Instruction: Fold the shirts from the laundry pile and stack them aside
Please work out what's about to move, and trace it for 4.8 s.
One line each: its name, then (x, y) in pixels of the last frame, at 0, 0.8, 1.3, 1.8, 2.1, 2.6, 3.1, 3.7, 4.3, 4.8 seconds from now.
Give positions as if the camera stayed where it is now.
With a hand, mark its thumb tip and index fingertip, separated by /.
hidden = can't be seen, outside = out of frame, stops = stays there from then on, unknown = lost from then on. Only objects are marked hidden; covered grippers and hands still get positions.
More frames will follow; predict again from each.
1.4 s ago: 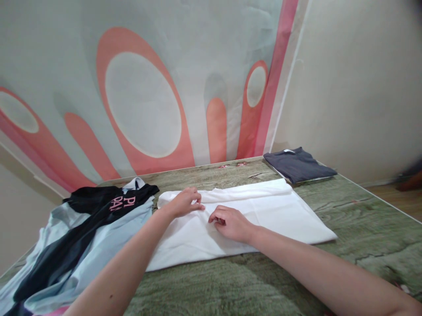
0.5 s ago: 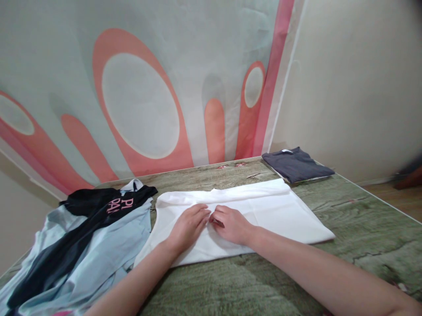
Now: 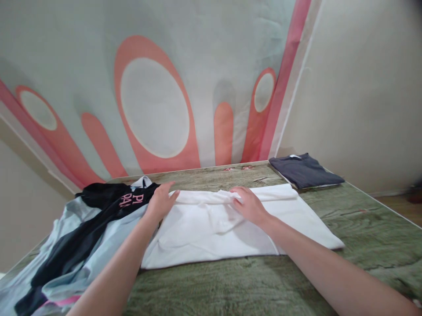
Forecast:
left hand: (178, 191)/(176, 184) (190, 199)/(188, 197) (186, 187)/(184, 188) (186, 212)/(183, 212) (187, 210)/(183, 212) (187, 234)/(189, 240) (206, 233)/(200, 231) (213, 226)/(208, 229) (217, 227)/(214, 228) (206, 215)/(203, 221)
right hand: (236, 200)/(230, 194) (236, 201)/(232, 195) (236, 201)/(235, 199) (236, 205)/(231, 199) (235, 207)/(229, 206) (229, 209)/(224, 198) (226, 213)/(221, 202) (235, 206)/(227, 207) (234, 208)/(227, 206) (231, 208)/(226, 206)

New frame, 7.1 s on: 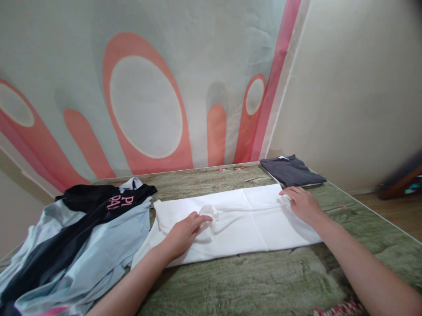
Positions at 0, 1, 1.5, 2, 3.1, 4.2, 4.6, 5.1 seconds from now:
white shirt: (229, 226) (232, 222) (233, 220) (241, 210) (243, 208) (242, 207) (229, 233) (237, 216)
left hand: (199, 228)/(210, 224) (195, 225)/(194, 227) (190, 220)/(201, 221) (188, 226)/(204, 207) (192, 228)/(207, 215) (214, 241)/(214, 215) (207, 245)/(208, 220) (184, 243)/(187, 238)
right hand: (295, 200)/(282, 197) (201, 253)/(195, 249) (207, 244)/(198, 246) (221, 217)/(213, 217) (218, 216)/(218, 218) (222, 218)/(215, 217) (227, 214)/(220, 211) (211, 243)/(208, 245)

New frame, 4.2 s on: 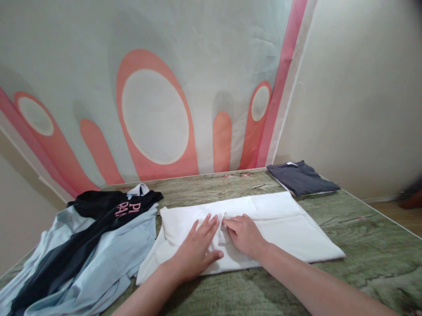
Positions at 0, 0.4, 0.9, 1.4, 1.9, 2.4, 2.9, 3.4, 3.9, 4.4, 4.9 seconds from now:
white shirt: (251, 216) (238, 244) (245, 226) (236, 243) (237, 245) (237, 246) (233, 241) (231, 241) (252, 219) (239, 248) (239, 242)
left hand: (222, 251)/(222, 223) (215, 257)/(216, 229) (191, 253)/(195, 248) (215, 239)/(219, 224) (221, 245)/(225, 222) (220, 244)/(222, 219) (221, 249)/(225, 224) unknown
right hand: (230, 227)/(222, 226) (235, 223)/(228, 220) (220, 254)/(216, 256) (236, 222)/(226, 222) (236, 221)/(226, 221) (233, 221)/(226, 219) (232, 225)/(220, 216) (229, 230)/(221, 215) (223, 235)/(221, 215) (226, 233)/(222, 215) (233, 222)/(228, 213)

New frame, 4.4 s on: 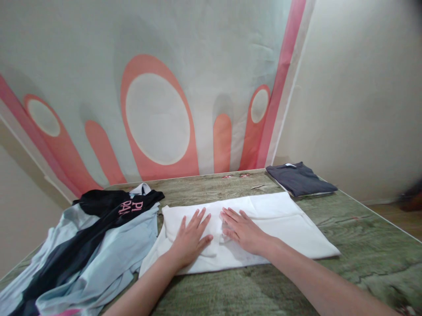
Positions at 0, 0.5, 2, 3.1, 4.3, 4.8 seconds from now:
white shirt: (237, 246) (237, 240) (239, 238) (248, 233) (237, 260) (235, 262)
left hand: (208, 233)/(209, 215) (170, 211)/(172, 210) (200, 223)/(194, 209) (223, 214)/(221, 200) outside outside
right hand: (225, 231)/(221, 214) (231, 221)/(228, 212) (234, 216)/(231, 208) (312, 240)/(315, 242) unknown

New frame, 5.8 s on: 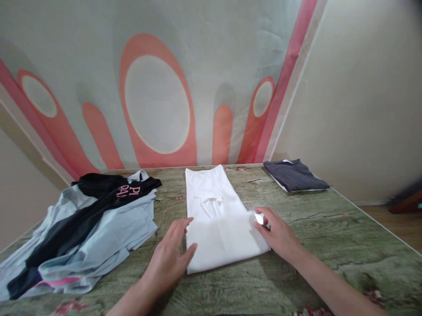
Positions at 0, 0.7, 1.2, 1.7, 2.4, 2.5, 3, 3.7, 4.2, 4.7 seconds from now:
white shirt: (219, 221) (216, 215) (221, 258) (216, 259) (212, 220) (212, 220) (213, 219) (211, 220) (209, 214) (201, 209)
left hand: (193, 245)/(193, 222) (190, 249)/(205, 241) unknown
right hand: (258, 224)/(255, 213) (259, 237)/(246, 234) outside/(264, 302) (289, 298)/(272, 303) (231, 197)/(229, 193) (232, 196)/(230, 192) (234, 195)/(234, 195) (230, 196)/(232, 197) (235, 200)/(236, 199) (241, 198)/(231, 194)

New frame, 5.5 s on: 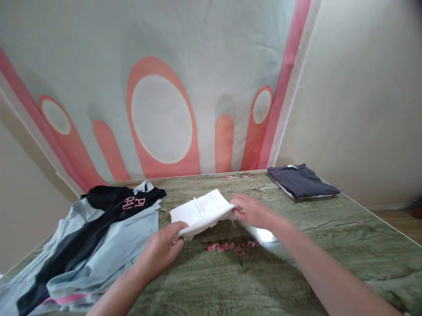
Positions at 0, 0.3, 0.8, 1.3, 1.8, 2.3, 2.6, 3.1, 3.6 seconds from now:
white shirt: (203, 213) (224, 267) (230, 266) stops
left hand: (179, 240)/(189, 232) (180, 223)/(184, 216) (197, 217)/(198, 217) (200, 223)/(198, 220) (199, 216)/(201, 215) (202, 223)/(205, 214) (203, 220)/(206, 216) (203, 216)/(207, 212) (218, 231)/(225, 224)
right hand: (237, 210)/(232, 211) (251, 207)/(250, 206) (252, 213)/(253, 215) (250, 225)/(248, 219) (248, 218)/(248, 218) (238, 212)/(236, 217) (232, 218)/(231, 221) (234, 218)/(233, 219) (232, 225)/(228, 227)

